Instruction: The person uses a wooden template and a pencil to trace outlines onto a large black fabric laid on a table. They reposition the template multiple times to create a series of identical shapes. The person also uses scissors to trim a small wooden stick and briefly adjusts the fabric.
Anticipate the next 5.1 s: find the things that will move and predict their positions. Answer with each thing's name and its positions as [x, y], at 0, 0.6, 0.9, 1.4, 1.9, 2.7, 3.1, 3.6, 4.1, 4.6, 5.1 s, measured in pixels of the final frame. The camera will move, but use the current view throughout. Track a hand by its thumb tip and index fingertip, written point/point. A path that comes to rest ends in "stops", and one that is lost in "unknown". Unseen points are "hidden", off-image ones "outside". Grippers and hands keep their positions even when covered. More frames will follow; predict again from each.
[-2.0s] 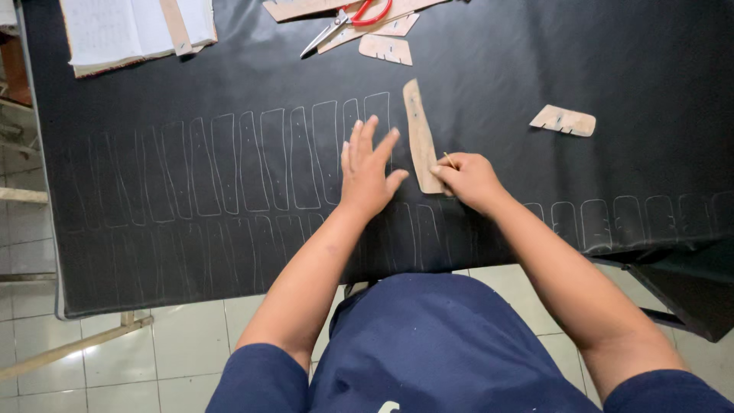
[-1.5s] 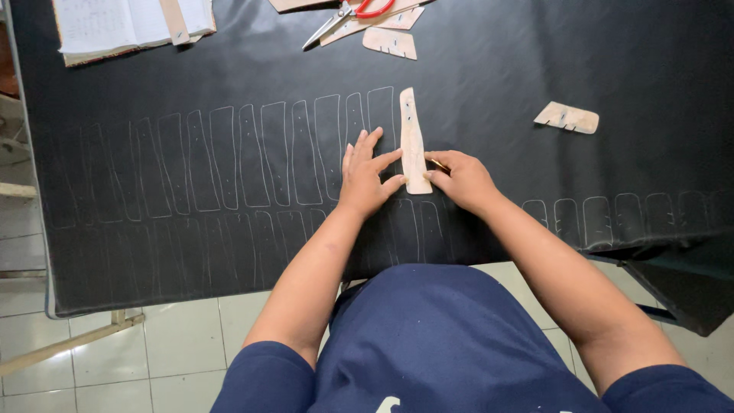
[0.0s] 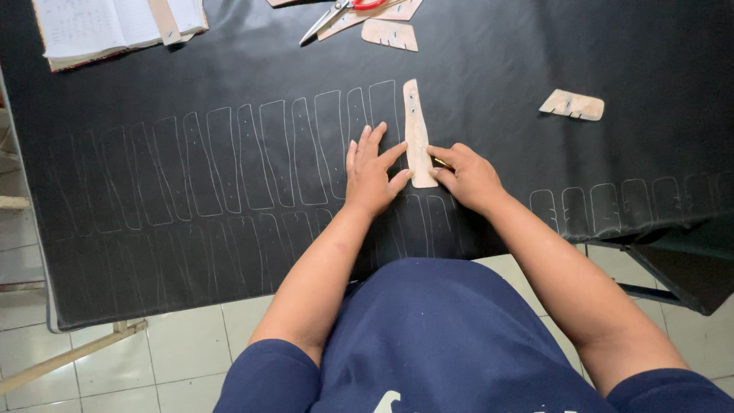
long tapered wooden template: [417, 135] [414, 128] [413, 123] [413, 127] [414, 127] [417, 131] [416, 131] [415, 127] [415, 127] [414, 123] [414, 121]
thin gold marking pen stick: [442, 163] [412, 134] [401, 141] [401, 69] [416, 77] [443, 184] [421, 186] [407, 143] [427, 96] [422, 81] [424, 57]
left hand: [410, 173]/[406, 145] [424, 173]/[416, 149] [423, 177]/[416, 166] [416, 165]/[415, 154] [412, 166]/[416, 152] [414, 176]/[416, 146] [401, 151]/[416, 145] [399, 141]/[410, 139] [408, 152]/[411, 136] [408, 153]/[412, 132] [408, 150]/[410, 125]
right hand: [433, 171]/[428, 149] [411, 129]/[413, 130] [397, 136]/[401, 136] [394, 61]/[395, 61] [407, 72]/[409, 70] [446, 187]/[446, 183] [422, 189]/[421, 184] [410, 146]/[407, 141] [430, 96]/[428, 93] [423, 81]/[422, 80] [425, 59]/[420, 62]

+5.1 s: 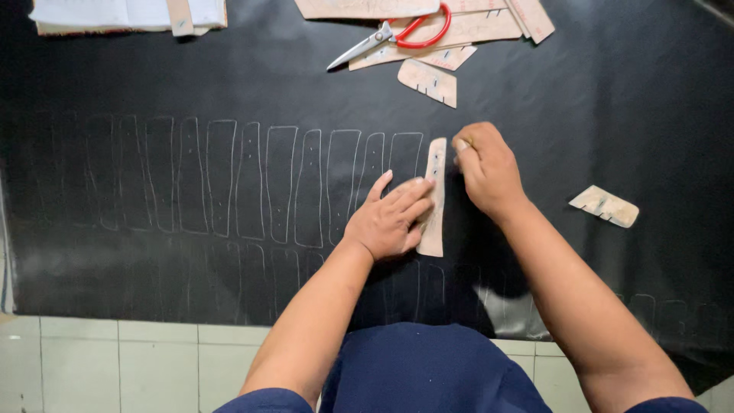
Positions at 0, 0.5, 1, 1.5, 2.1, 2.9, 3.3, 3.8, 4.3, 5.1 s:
long tapered wooden template: [434, 197] [432, 198] [510, 126] [468, 190] [464, 192] [465, 194] [464, 194] [464, 190] [463, 184] [463, 195]
thin gold marking pen stick: [462, 141] [450, 135] [468, 187] [485, 239] [494, 222] [495, 223] [495, 225] [491, 205] [458, 213] [467, 164]
left hand: [420, 227]/[429, 201] [423, 226]/[425, 183] [419, 223]/[418, 179] [428, 228]/[435, 195] [454, 247]/[454, 207] [456, 249]/[454, 211] [456, 249]/[456, 208] [469, 246]/[469, 228] [467, 244]/[461, 215] [469, 245]/[464, 233]
right hand: [462, 145]/[456, 144] [436, 164]/[445, 138] [526, 184]/[541, 180] [475, 249]/[480, 226] [473, 244]/[480, 205] [472, 247]/[480, 209] [473, 247]/[480, 208] [494, 210]/[489, 202] [456, 213]/[458, 211] [463, 160]/[462, 156]

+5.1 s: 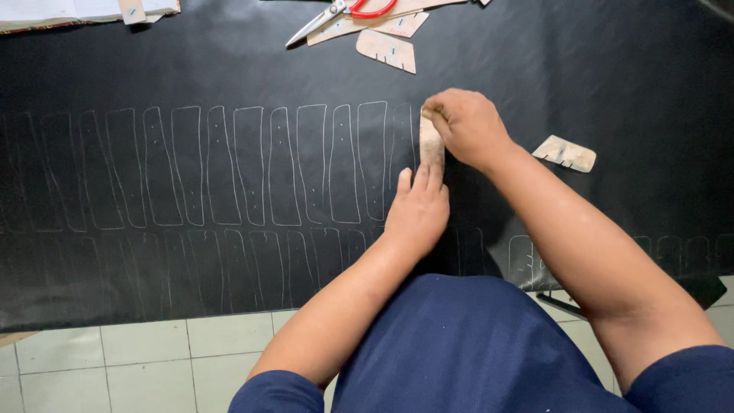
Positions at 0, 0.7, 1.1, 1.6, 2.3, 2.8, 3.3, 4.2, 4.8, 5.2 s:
thin gold marking pen stick: [427, 111] [427, 165] [466, 135] [440, 227] [380, 259] [217, 349] [69, 412] outside outside outside
left hand: [440, 198]/[435, 188] [443, 206]/[442, 181] [438, 200]/[439, 177] [431, 263]/[442, 252] [354, 328]/[355, 311] outside outside outside outside outside
right hand: [422, 107]/[421, 105] [423, 169]/[426, 165] [466, 127]/[451, 138] [453, 233]/[444, 233] [404, 297]/[397, 295] outside outside outside outside outside

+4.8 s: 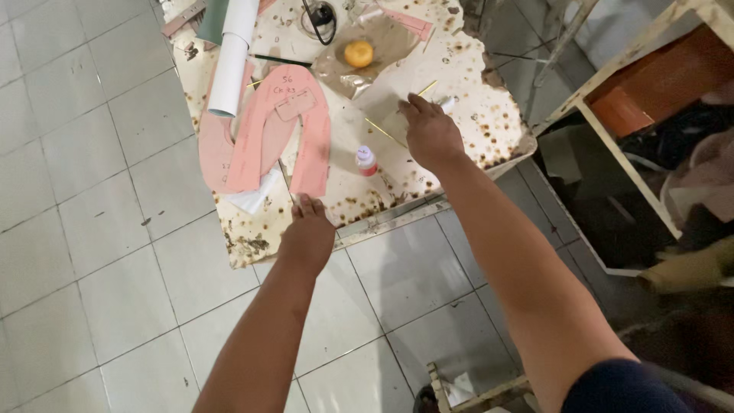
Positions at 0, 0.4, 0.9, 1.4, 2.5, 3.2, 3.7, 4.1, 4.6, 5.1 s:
thin gold marking pen stick: [422, 91] [431, 115] [435, 135] [490, 180] outside outside hidden hidden hidden hidden
right hand: [402, 118]/[392, 93] [420, 148]/[421, 143] [455, 152]/[451, 137] [504, 228]/[505, 212] outside unknown

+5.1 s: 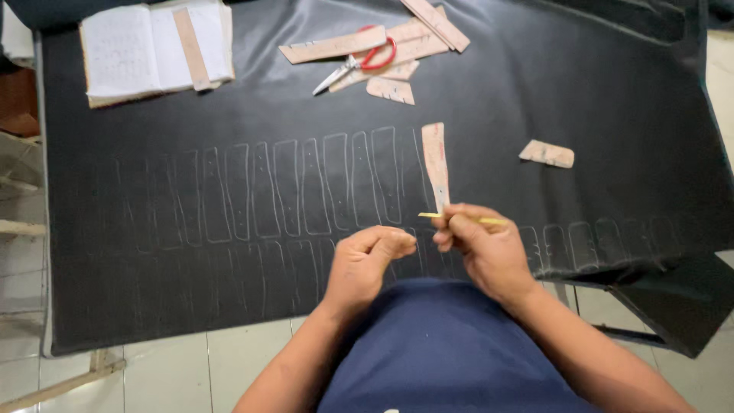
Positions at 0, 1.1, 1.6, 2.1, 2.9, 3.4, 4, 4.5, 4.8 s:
thin gold marking pen stick: [459, 218] hidden [288, 170] [296, 181] [298, 154] [300, 150] stops
red-handled scissors: [351, 63] [352, 67] [373, 112] [376, 203] [382, 206] [378, 208] [375, 211] stops
left hand: [397, 237]/[408, 236] [293, 176]/[298, 175] [287, 147]/[290, 142] [292, 156]/[298, 150] [300, 159]/[303, 149] [300, 156]/[301, 146] stops
right hand: [461, 220]/[447, 211] [349, 63]/[348, 52] [372, 109]/[369, 110] [362, 225]/[359, 209] [352, 220]/[374, 182] [352, 226]/[373, 192] [351, 225]/[361, 197] [353, 226]/[363, 198] [347, 225]/[359, 198]

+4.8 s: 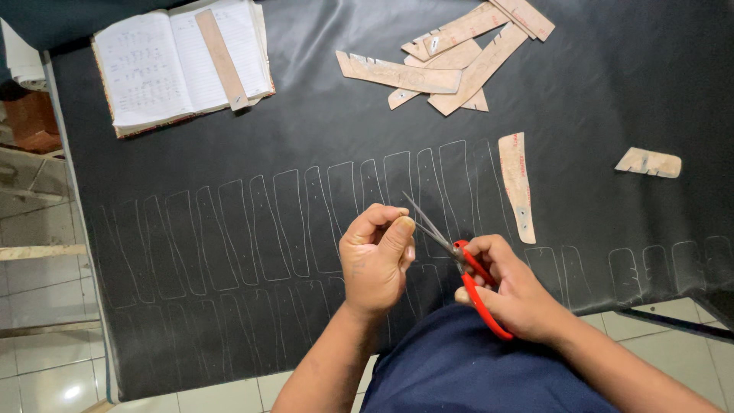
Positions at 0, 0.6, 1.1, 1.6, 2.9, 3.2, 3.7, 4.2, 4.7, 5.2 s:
thin gold marking pen stick: [408, 218] [410, 215] [407, 220] [408, 221] [410, 221] [410, 213] [411, 207] stops
red-handled scissors: [456, 254] [454, 253] [455, 249] [468, 249] [469, 246] [470, 240] [496, 211] [478, 233] stops
right hand: [457, 297]/[463, 258] [458, 294]/[462, 257] [460, 293]/[466, 254] [477, 297]/[477, 253] [476, 292]/[480, 246] [474, 288]/[476, 244] [489, 254]/[504, 218] [482, 280]/[493, 233] stops

